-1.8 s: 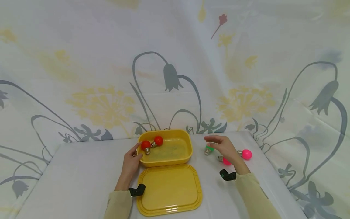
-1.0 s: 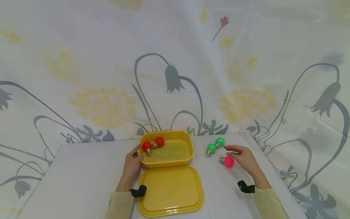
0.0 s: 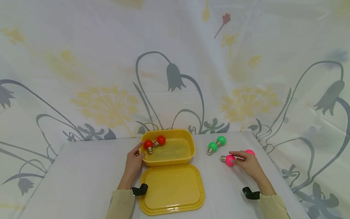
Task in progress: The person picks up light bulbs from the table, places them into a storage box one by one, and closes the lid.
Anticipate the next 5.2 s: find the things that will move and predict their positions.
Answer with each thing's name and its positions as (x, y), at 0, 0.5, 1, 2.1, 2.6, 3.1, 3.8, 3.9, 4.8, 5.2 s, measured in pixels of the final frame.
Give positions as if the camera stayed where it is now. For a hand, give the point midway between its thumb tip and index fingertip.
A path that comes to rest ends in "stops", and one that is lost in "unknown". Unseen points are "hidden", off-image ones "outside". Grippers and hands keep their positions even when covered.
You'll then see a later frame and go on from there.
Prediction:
pink light bulb: (229, 160) (229, 160) (229, 160) (223, 159) (223, 159) (224, 159) (225, 157) (225, 157) (218, 152) (214, 150)
right hand: (232, 156) (231, 158) (230, 159) (228, 158) (223, 157) (225, 157) (226, 156) (225, 156) (219, 151) (215, 148)

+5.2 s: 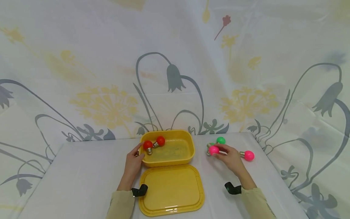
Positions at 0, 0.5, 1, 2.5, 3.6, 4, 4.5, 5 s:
pink light bulb: (213, 150) (208, 146) (202, 144) (186, 141) (179, 137) (176, 138) (173, 139) (173, 138)
right hand: (214, 149) (209, 147) (203, 144) (188, 140) (181, 136) (179, 136) (177, 137) (176, 136)

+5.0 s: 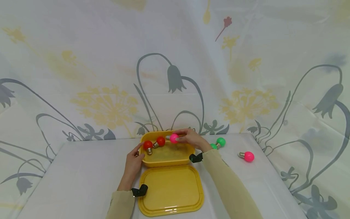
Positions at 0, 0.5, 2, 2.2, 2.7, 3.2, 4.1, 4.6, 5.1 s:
right hand: (176, 136) (176, 136) (175, 141) (174, 141) (175, 143) (175, 142) (174, 136) (176, 133) (182, 131)

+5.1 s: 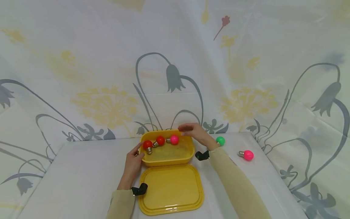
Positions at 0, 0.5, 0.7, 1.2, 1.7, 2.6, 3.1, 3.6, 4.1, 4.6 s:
right hand: (182, 131) (190, 131) (193, 131) (203, 131) (211, 134) (214, 143) (214, 147) (214, 150) stops

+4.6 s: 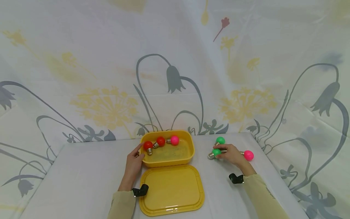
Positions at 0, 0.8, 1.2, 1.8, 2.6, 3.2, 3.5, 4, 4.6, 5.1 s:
green light bulb: (215, 153) (216, 152) (215, 149) (214, 147) (208, 144) (204, 142) (201, 142) (193, 141) (185, 142) (180, 142)
right hand: (216, 152) (216, 150) (216, 148) (214, 146) (209, 143) (204, 141) (201, 140) (194, 139) (186, 141) (180, 140)

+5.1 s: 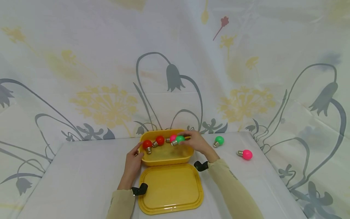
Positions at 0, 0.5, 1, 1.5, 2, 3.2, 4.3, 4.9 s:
green light bulb: (179, 141) (175, 139) (170, 138) (168, 139) (165, 140) (161, 146) (159, 152) (159, 153)
right hand: (179, 139) (176, 138) (172, 137) (169, 137) (166, 139) (163, 144) (160, 150) (159, 152)

